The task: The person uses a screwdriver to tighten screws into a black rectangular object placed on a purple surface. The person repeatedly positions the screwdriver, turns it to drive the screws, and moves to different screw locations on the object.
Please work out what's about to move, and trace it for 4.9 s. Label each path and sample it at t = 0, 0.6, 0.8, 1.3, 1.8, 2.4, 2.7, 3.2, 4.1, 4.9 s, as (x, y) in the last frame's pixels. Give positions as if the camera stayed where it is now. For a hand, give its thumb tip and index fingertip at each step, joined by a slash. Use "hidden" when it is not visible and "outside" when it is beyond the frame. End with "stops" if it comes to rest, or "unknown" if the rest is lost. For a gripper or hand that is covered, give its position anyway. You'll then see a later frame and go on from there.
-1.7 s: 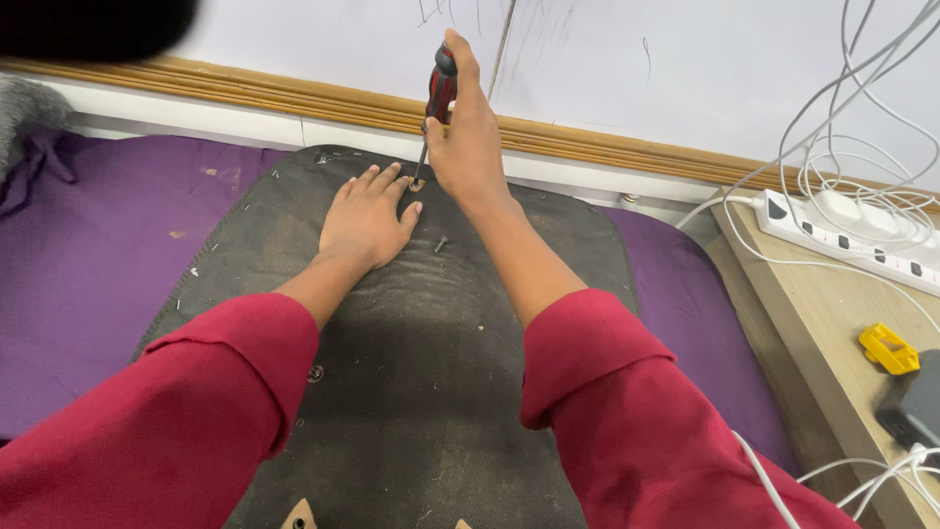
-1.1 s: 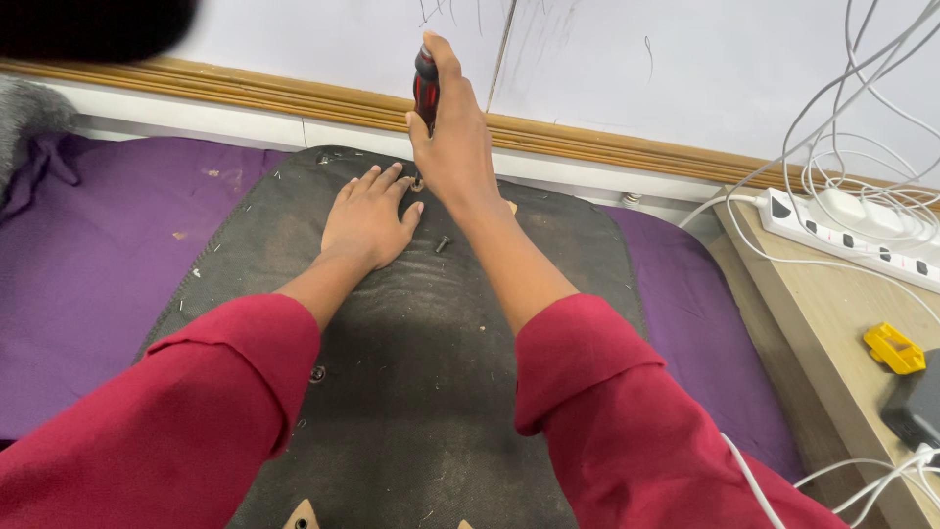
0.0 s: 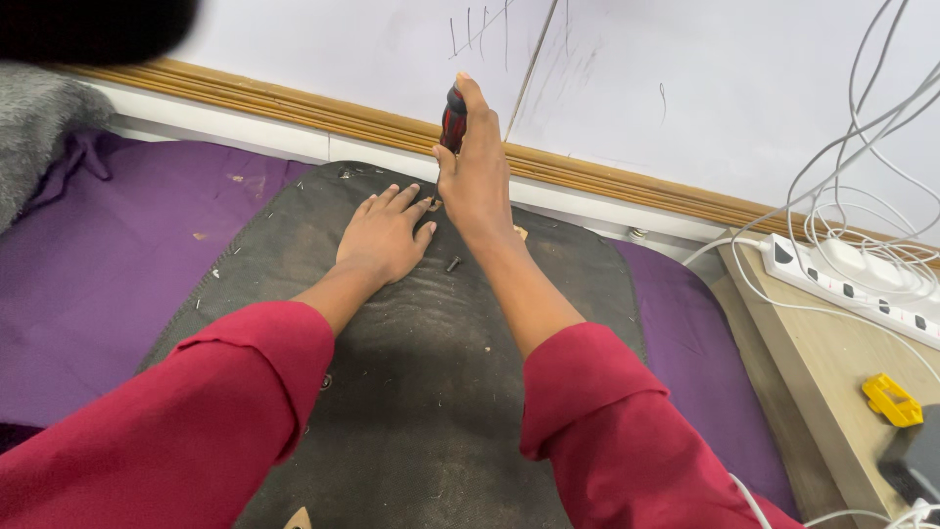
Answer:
red and black screwdriver: (451, 135) (493, 270) (489, 273) stops
left hand: (430, 227)/(424, 197) (433, 220)/(427, 198) (437, 208)/(424, 197) (432, 209)/(421, 202) (432, 218)/(424, 203) (432, 215)/(439, 193) (432, 220)/(450, 201) (434, 217)/(440, 191) (437, 208)/(421, 196) (433, 204)/(439, 193)
right hand: (441, 150)/(466, 73) (497, 223)/(521, 204) (491, 225)/(515, 207) stops

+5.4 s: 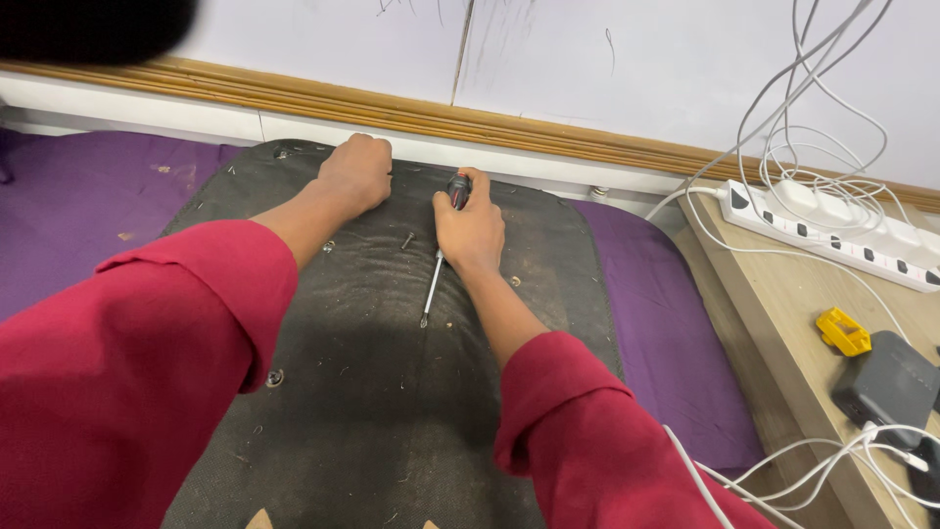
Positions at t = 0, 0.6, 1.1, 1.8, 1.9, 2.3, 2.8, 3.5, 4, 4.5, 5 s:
red and black screwdriver: (442, 250) (442, 250) (442, 251) (442, 247) (442, 248) (441, 248) (444, 247) (443, 246) (444, 245) (457, 253) (591, 306)
left hand: (386, 181)/(383, 171) (390, 196)/(386, 163) (393, 185)/(379, 166) (382, 187)/(381, 158) (383, 186)/(382, 160) (391, 184)/(379, 148) (388, 178)/(376, 165) (405, 192)/(381, 185) (406, 201)/(384, 167) (397, 211)/(377, 171) (236, 177)/(168, 150)
right hand: (441, 195)/(466, 173) (442, 194)/(467, 171) (441, 195)/(466, 173) (440, 191)/(466, 168) (441, 192)/(466, 171) (441, 191)/(465, 170) (443, 191)/(467, 170) (443, 189)/(466, 169) (445, 187)/(471, 168) (459, 198)/(484, 185) (578, 254)/(617, 237)

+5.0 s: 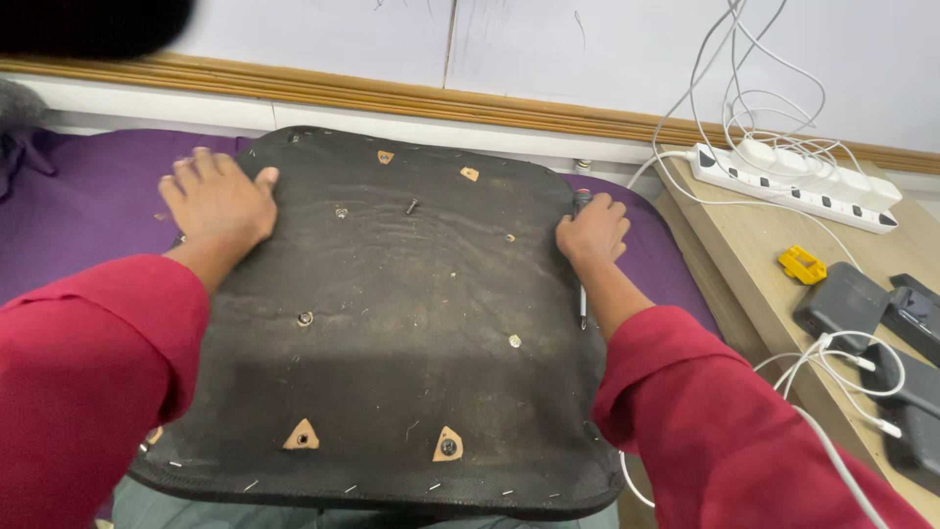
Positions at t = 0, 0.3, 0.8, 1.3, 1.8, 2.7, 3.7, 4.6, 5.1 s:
red and black screwdriver: (580, 264) (585, 269) (625, 271) (495, 152) (449, 90) (406, 104) (397, 117) (392, 113) (389, 113)
black chair seat panel: (407, 301) (404, 303) (447, 300) stops
small metal screw: (341, 213) (341, 213) (341, 213) (341, 213) (341, 213) (380, 179) stops
left hand: (270, 162)/(212, 142) (227, 166)/(206, 202) (295, 157)/(266, 181) (363, 160)/(353, 147) (388, 214)/(396, 201) (398, 209)/(392, 200) stops
right hand: (565, 220)/(598, 203) (572, 218)/(610, 221) (610, 220)/(651, 221) (488, 167)/(507, 144) (442, 79)/(464, 20) (394, 88)/(420, 29) (383, 83)/(391, 35) (385, 84)/(390, 36) (374, 90)/(385, 38)

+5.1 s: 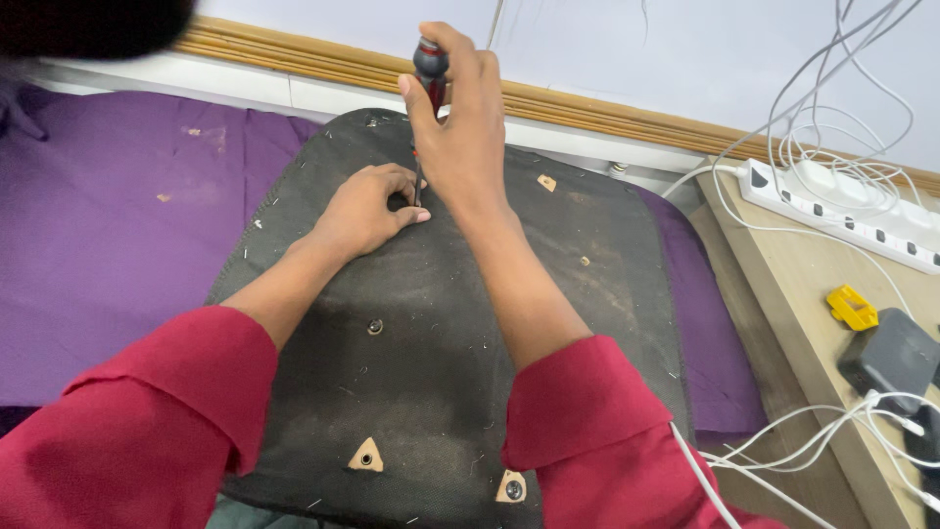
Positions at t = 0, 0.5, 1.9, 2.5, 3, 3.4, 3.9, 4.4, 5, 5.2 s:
red and black screwdriver: (426, 115) (439, 115) (433, 107) (462, 116) (457, 100) (458, 105) (450, 102) (487, 101) (506, 236) (499, 244)
left hand: (426, 218)/(409, 207) (425, 217)/(411, 209) (408, 199)/(408, 188) (413, 210)/(419, 199) (420, 211)/(417, 196) (422, 211)/(400, 204) (420, 207)/(416, 191) (419, 205)/(417, 197) (429, 206)/(407, 204) (425, 208)/(418, 203)
right hand: (410, 85)/(430, 25) (435, 84)/(454, 26) (428, 84)/(443, 24) (462, 85)/(484, 28) (447, 87)/(468, 23) (454, 88)/(484, 17) (451, 82)/(469, 20) (521, 58)/outside (524, 185)/(535, 160) (512, 188)/(526, 161)

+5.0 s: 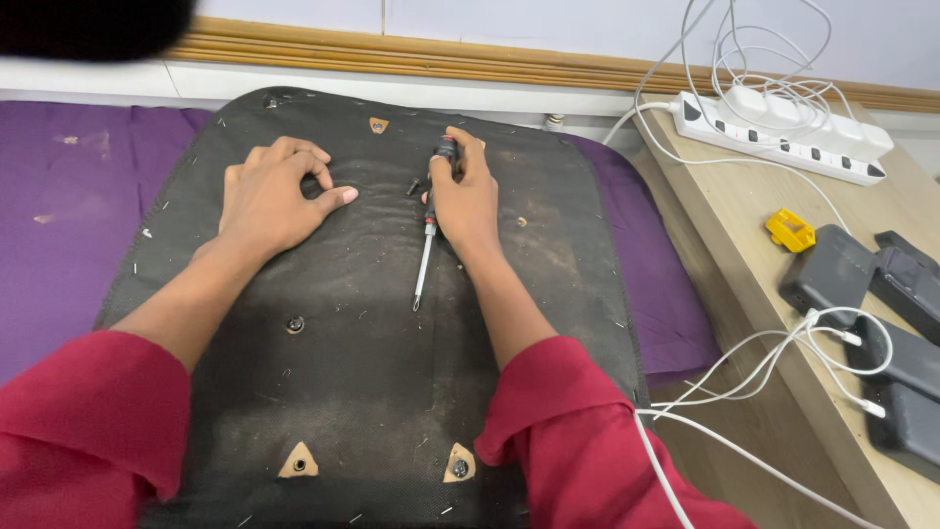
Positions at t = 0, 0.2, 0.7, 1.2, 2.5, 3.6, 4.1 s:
red and black screwdriver: (432, 216) (425, 226) (423, 234) stops
left hand: (346, 197)/(323, 197) (340, 200)/(334, 195) (345, 200)/(325, 178) (345, 199)/(335, 191) (351, 199)/(327, 193) (350, 202)/(344, 179) (349, 200)/(324, 191)
right hand: (439, 161)/(450, 132) (427, 166)/(440, 135) (417, 175)/(428, 144) (415, 172)/(426, 142) (411, 179)/(422, 149) stops

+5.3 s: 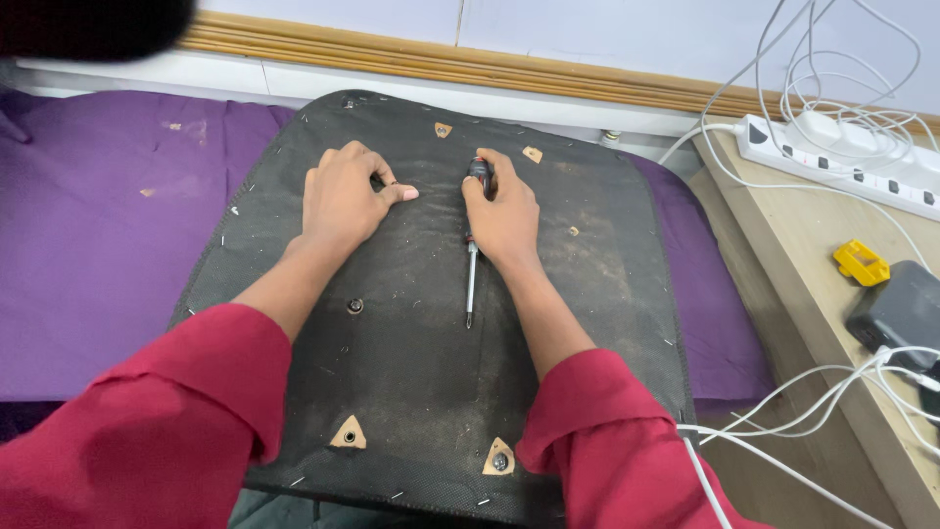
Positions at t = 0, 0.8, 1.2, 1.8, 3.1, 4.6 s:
left hand: (409, 196)/(382, 190) (418, 199)/(406, 179) (408, 195)/(399, 189) (414, 194)/(411, 184) (410, 195)/(407, 182) (407, 192)/(397, 184)
right hand: (472, 179)/(483, 152) (478, 180)/(489, 153) (495, 174)/(502, 151) (482, 179)/(493, 154) stops

